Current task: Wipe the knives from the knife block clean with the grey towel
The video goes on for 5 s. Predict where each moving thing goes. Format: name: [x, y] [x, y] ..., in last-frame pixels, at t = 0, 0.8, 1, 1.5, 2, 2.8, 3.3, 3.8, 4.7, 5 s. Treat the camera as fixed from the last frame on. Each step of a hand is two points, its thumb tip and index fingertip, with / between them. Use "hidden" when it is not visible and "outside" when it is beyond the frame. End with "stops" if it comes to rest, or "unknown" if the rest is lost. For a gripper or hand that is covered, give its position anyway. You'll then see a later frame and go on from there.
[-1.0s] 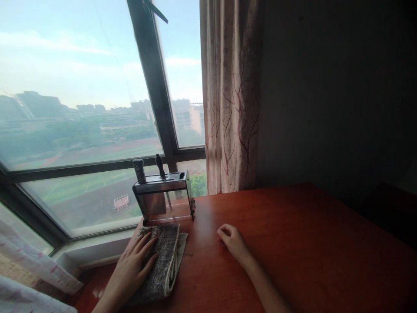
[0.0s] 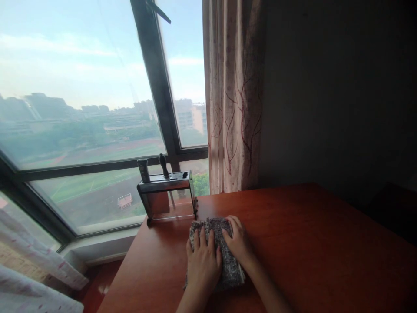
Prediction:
folded grey towel: [216, 254] [222, 268] [222, 268] [224, 264] [225, 264] [220, 264] stops
clear knife block with metal top: [168, 197] [168, 197] [168, 197] [168, 197] [168, 197] [168, 197] [168, 199] [194, 198] [213, 193] [213, 193]
cleaver with black handle: [152, 191] [152, 191] [152, 191] [152, 191] [152, 191] [152, 191] [153, 194] [179, 192] [200, 187] [200, 187]
left hand: [217, 247]/[213, 231] [213, 244]/[208, 228] [213, 245]/[208, 229] [213, 245]/[208, 229] [212, 246]/[207, 230] [154, 210]/[141, 201] [147, 198]/[141, 188] [175, 202]/[168, 187] unknown
right hand: [226, 229]/[225, 219] [223, 234]/[220, 225] [222, 234]/[219, 226] [243, 229]/[233, 225] [249, 243]/[244, 239] [205, 206]/[205, 191] [186, 201]/[190, 181] [213, 197]/[216, 178] [236, 197]/[239, 183] [244, 222]/[242, 212]

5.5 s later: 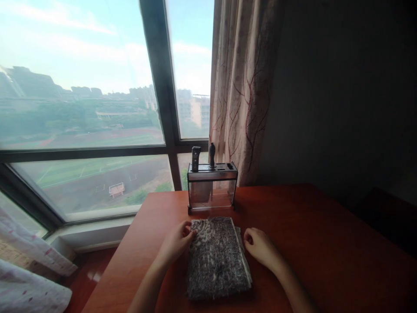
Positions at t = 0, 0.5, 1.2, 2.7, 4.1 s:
folded grey towel: [217, 258] [218, 259] [218, 257] [218, 259] [214, 238]
left hand: [196, 230]/[195, 228] [196, 230]/[196, 228] [201, 233]/[202, 223] [199, 230]/[196, 225] [196, 224]/[196, 217]
right hand: [249, 241]/[246, 244] [240, 229]/[234, 230] [231, 228]/[230, 215] [237, 228]/[236, 219] [241, 215]/[222, 219]

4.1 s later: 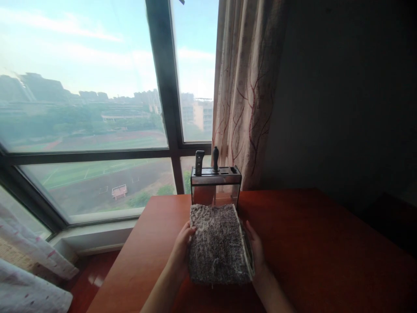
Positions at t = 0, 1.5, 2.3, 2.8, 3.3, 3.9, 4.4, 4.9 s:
cleaver with black handle: [203, 184] [203, 184] [203, 183] [203, 181] [205, 169] [194, 141] [192, 172] [198, 204]
left hand: [199, 229]/[199, 222] [190, 196]/[186, 193] [209, 155]/[203, 159] [209, 151]/[204, 154] [212, 142]/[207, 143] [170, 99]/[171, 107] [161, 146]/[161, 149] [162, 187]/[162, 192]
right hand: [245, 221]/[226, 224] [238, 231]/[230, 229] [236, 228]/[227, 228] [236, 228]/[227, 228] [236, 228]/[228, 229] [236, 229]/[226, 229] [236, 229]/[227, 228] [240, 228]/[229, 225]

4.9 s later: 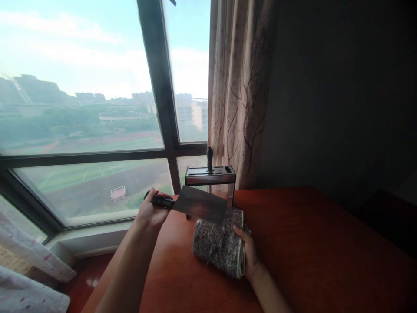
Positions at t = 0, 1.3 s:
folded grey towel: [219, 243] [241, 227]
cleaver with black handle: [192, 204] [220, 226]
left hand: [156, 188]/[155, 193] [185, 223]/[195, 231]
right hand: [233, 227]/[223, 224] [255, 221]/[242, 218]

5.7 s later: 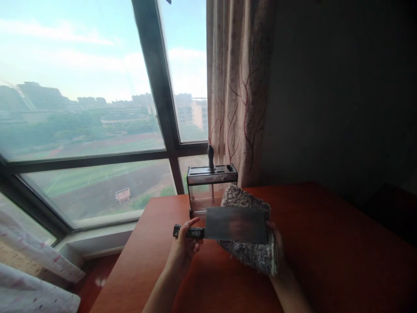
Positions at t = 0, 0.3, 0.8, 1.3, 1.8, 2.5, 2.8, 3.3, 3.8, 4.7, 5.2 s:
folded grey towel: [248, 230] [265, 221] [253, 228] [240, 235] [262, 222] [258, 214] [243, 217] [235, 220] [274, 219] [225, 225] [239, 216]
cleaver with black handle: [225, 226] [219, 218] [227, 225] [226, 224] [226, 220] [220, 220] [212, 224] [199, 230] [219, 217] [186, 235] [204, 228]
left hand: [190, 222]/[198, 218] [186, 222]/[194, 218] [191, 223]/[200, 221] [191, 222]/[199, 219] [192, 221]/[200, 223] [193, 224]/[202, 221] [194, 223]/[203, 223] [195, 224]/[204, 223] [192, 223]/[199, 221] [198, 228]/[205, 226] [194, 225]/[203, 221]
right hand: [266, 220]/[252, 218] [281, 219]/[267, 211] unknown

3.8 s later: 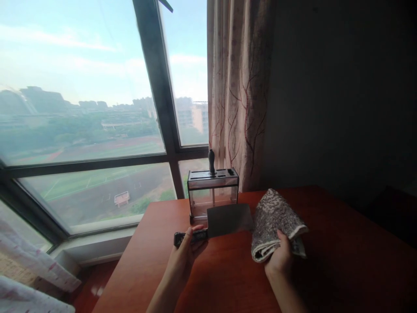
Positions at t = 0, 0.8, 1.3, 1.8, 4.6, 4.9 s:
folded grey towel: [276, 224] [227, 231] [241, 221] [222, 236] hidden [272, 224]
cleaver with black handle: [220, 223] [187, 242] [205, 234] hidden [233, 230] [227, 221]
left hand: [193, 229]/[200, 226] [199, 234]/[206, 232] [194, 231]/[204, 227] unknown
right hand: [279, 230]/[278, 225] [230, 255]/[222, 226] [239, 243]/[234, 221] [223, 262]/[216, 233] unknown

